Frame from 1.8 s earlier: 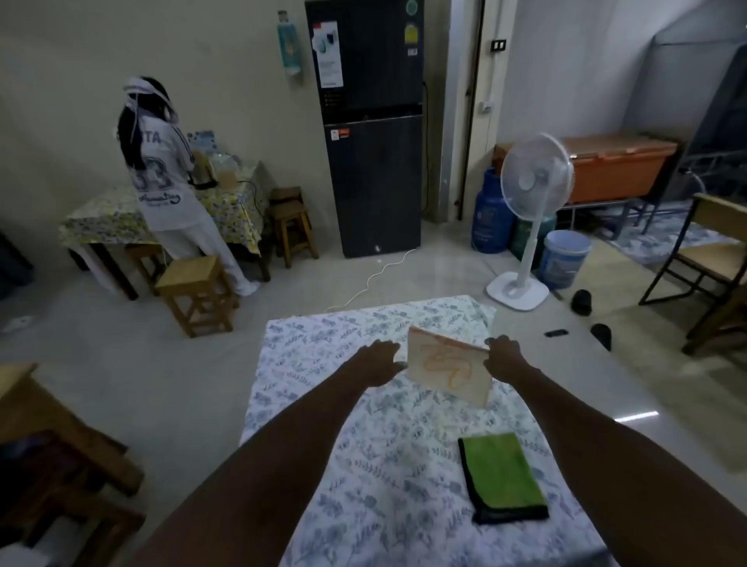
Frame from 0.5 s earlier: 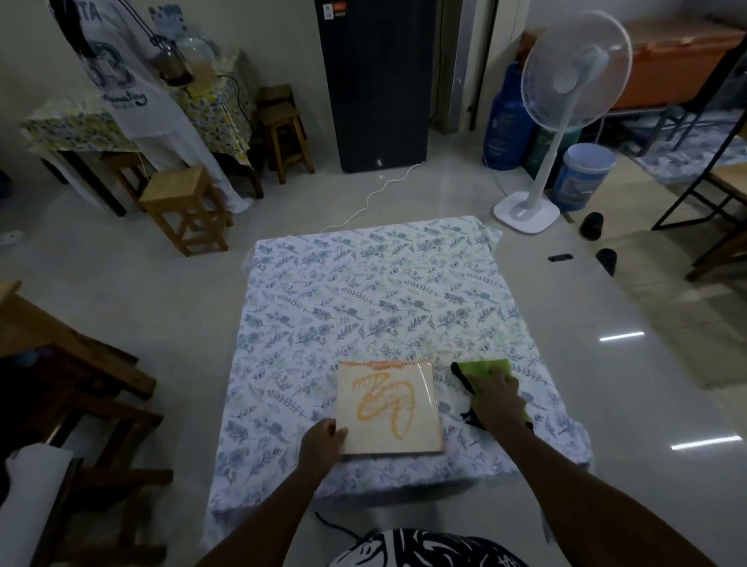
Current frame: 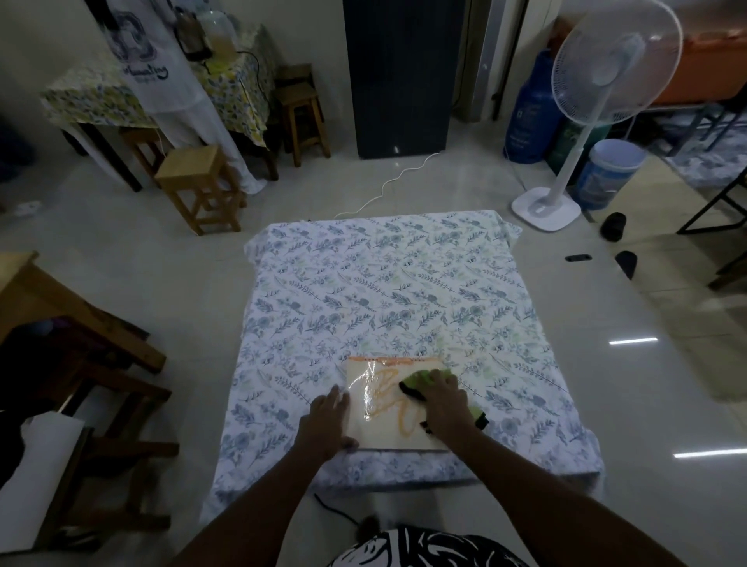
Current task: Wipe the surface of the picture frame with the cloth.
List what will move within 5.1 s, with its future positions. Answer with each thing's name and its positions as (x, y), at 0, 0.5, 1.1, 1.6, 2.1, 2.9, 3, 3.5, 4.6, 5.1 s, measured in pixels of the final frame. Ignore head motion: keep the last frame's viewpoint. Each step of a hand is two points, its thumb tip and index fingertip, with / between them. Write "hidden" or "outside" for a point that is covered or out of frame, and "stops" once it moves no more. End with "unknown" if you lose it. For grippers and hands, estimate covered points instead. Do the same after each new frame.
green cloth with black edging: (439, 397) (429, 411) (423, 414) (413, 389) (391, 377) (372, 392) (371, 372) (369, 376) (416, 423) (401, 425)
left hand: (358, 444)/(343, 389) (352, 445)/(343, 390) (349, 442)/(342, 390) (354, 446)/(343, 391) (355, 446)/(327, 390) (357, 444)/(318, 391) (356, 445)/(317, 391) (356, 444)/(318, 392) (356, 441)/(342, 382) (351, 446)/(341, 383)
right hand: (434, 404)/(416, 371) (423, 437)/(400, 408) (424, 414)/(404, 388) (419, 386)/(405, 362) (391, 386)/(373, 363) (370, 388)/(351, 372) (371, 374)/(352, 355) (371, 378)/(351, 360) (416, 441)/(392, 412) (402, 444)/(373, 429)

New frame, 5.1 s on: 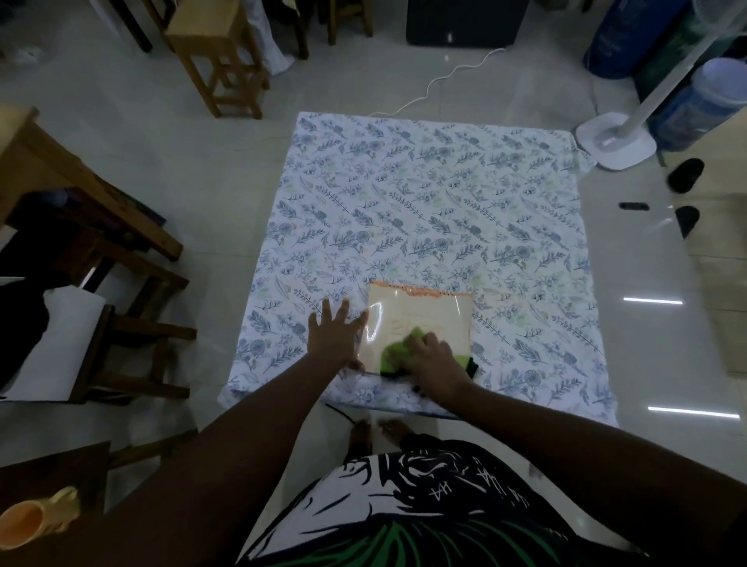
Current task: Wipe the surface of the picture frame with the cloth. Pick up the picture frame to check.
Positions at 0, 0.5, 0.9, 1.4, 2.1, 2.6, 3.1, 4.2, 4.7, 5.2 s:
cream picture frame with orange trim: (416, 332) (416, 332) (416, 332) (416, 332) (416, 332) (416, 332) (417, 332) (432, 265) (387, 168) (348, 161)
green cloth with black edging: (420, 359) (414, 337) (399, 367) (391, 317) (391, 349) (512, 327) (539, 345) (539, 345) hidden hidden
left hand: (365, 369)/(362, 306) (365, 370)/(359, 306) (361, 366)/(326, 309) (359, 365)/(325, 314) (360, 365)/(328, 313) (376, 357)/(370, 317) (377, 321)/(361, 306) (387, 211)/(375, 238) (338, 123)/(341, 141) (306, 135)/(307, 128)
right hand: (417, 376)/(390, 357) (412, 332)/(389, 321) (399, 386)/(372, 373) (390, 332)/(369, 309) (391, 360)/(363, 338) (506, 333)/(506, 303) (461, 331)/(471, 322) (494, 229)/(498, 262) (443, 124)/(445, 150) (385, 140)/(401, 142)

